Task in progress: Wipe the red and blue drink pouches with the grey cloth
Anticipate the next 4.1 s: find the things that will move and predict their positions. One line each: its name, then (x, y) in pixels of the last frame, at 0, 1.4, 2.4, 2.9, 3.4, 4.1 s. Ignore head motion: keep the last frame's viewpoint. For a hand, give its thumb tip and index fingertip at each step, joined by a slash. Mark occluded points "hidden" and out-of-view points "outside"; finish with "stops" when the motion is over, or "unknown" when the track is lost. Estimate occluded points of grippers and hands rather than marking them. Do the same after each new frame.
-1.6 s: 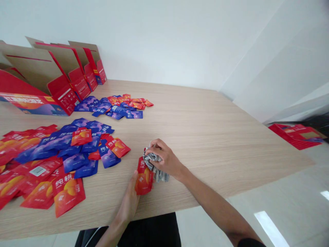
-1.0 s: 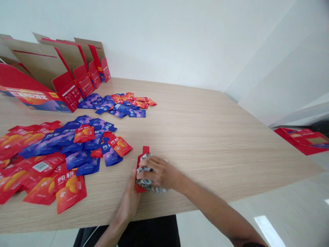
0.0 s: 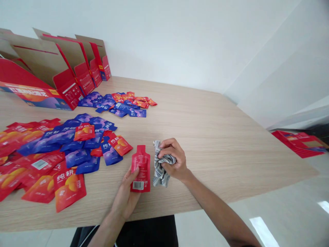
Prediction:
grey striped cloth: (162, 165) (148, 183) (147, 184) (157, 165) (156, 165) (155, 161)
red drink pouch: (141, 170) (137, 172) (139, 168) (77, 129) (67, 130) (56, 135)
left hand: (141, 167)/(141, 160) (134, 165)/(142, 159) (136, 164)/(147, 159) (85, 132)/(82, 122) (74, 129)/(67, 127) (141, 118)/(141, 110)
right hand: (161, 164)/(157, 158) (140, 186)/(137, 184) (140, 189)/(136, 188) (153, 156)/(149, 156) (150, 160)/(148, 159) (150, 158)/(148, 155)

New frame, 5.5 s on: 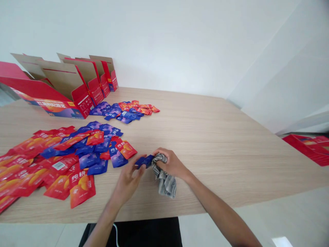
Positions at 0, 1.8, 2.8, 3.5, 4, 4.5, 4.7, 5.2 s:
grey striped cloth: (164, 176) (151, 182) (149, 185) (155, 175) (150, 177) (152, 174) (149, 181) (162, 165)
blue drink pouch: (145, 162) (141, 170) hidden (150, 179) (140, 168) (137, 167) (135, 167) (136, 169)
left hand: (146, 164)/(146, 157) (135, 168)/(148, 169) unknown
right hand: (159, 163)/(152, 159) (147, 181)/(142, 178) (143, 187)/(141, 184) (146, 173)/(145, 171) (144, 180)/(143, 178) (146, 177)/(145, 175) (143, 185)/(142, 188) (159, 163)/(156, 162)

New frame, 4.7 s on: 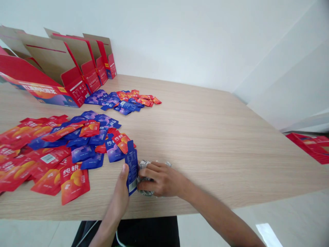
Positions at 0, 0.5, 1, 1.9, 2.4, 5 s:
grey striped cloth: (148, 180) (163, 164) (148, 183) (146, 184) (158, 168) (150, 175)
blue drink pouch: (132, 169) (134, 171) (142, 166) (140, 164) (151, 179) hidden
left hand: (126, 162)/(139, 157) (135, 168)/(134, 159) (135, 165)/(143, 160) (136, 161)/(141, 160) (145, 169)/(150, 168) unknown
right hand: (141, 184)/(140, 187) (160, 162)/(157, 160) (143, 187)/(139, 186) (139, 187)/(137, 188) (150, 162)/(149, 163) (145, 180)/(142, 177)

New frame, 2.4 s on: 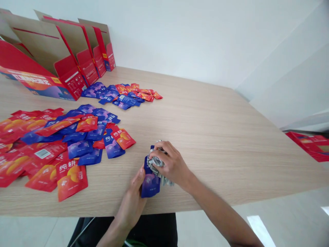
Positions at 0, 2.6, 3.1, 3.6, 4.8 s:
grey striped cloth: (158, 165) (150, 172) (152, 169) (154, 170) (155, 173)
blue drink pouch: (151, 176) hidden hidden hidden (81, 110)
blue drink pouch: (108, 98) (108, 98) (108, 98) (113, 96) (142, 148)
right hand: (150, 159)/(149, 160) (144, 177)/(142, 174) (145, 173)/(143, 169) (146, 170)/(144, 166) (151, 164)/(146, 162)

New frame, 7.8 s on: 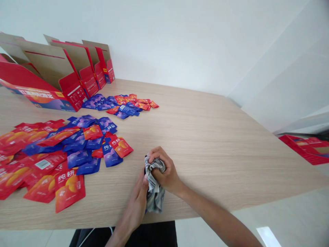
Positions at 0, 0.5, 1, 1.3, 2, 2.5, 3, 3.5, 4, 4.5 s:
grey striped cloth: (155, 183) (149, 192) (157, 177) (151, 187) (152, 184) (147, 195) (146, 193) (147, 192) (150, 182) (152, 175)
blue drink pouch: (146, 178) (131, 167) (152, 192) (137, 171) (139, 169) (99, 135) (109, 137) (109, 145) stops
left hand: (147, 174)/(153, 169) (124, 163)/(140, 160) (143, 177)/(155, 173) (132, 162)/(143, 155) (135, 161)/(146, 155) (108, 135)/(92, 123) (113, 143)/(103, 131) (122, 125)/(117, 120) (147, 112)/(147, 106) (148, 108)/(152, 108)
right hand: (153, 168)/(150, 165) (139, 191)/(138, 187) (150, 168)/(147, 166) (143, 183)/(141, 180) (144, 177)/(142, 174) (136, 197)/(133, 191) (136, 196)/(134, 189) (137, 196)/(134, 189) (141, 183)/(139, 177) (144, 175)/(143, 170)

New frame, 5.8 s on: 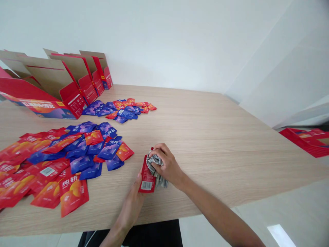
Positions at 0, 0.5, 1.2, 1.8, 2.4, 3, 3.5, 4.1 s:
grey striped cloth: (156, 167) (149, 184) (151, 181) (155, 173) (160, 167) (152, 177) (155, 172) (150, 182)
red drink pouch: (148, 174) (141, 165) (143, 165) (146, 168) (141, 168) (140, 166) (147, 177) (139, 171)
left hand: (139, 172)/(148, 163) (136, 168)/(142, 167) (138, 167)/(144, 163) (139, 168)/(147, 161) (142, 168)/(143, 159) (135, 164)/(145, 160) (142, 172)/(148, 168) (132, 171)/(139, 166)
right hand: (151, 160)/(148, 158) (139, 186)/(138, 181) (143, 176)/(141, 173) (148, 167)/(146, 165) (158, 159)/(155, 158) (145, 181)/(145, 179) (149, 166)/(146, 164) (141, 185)/(139, 180)

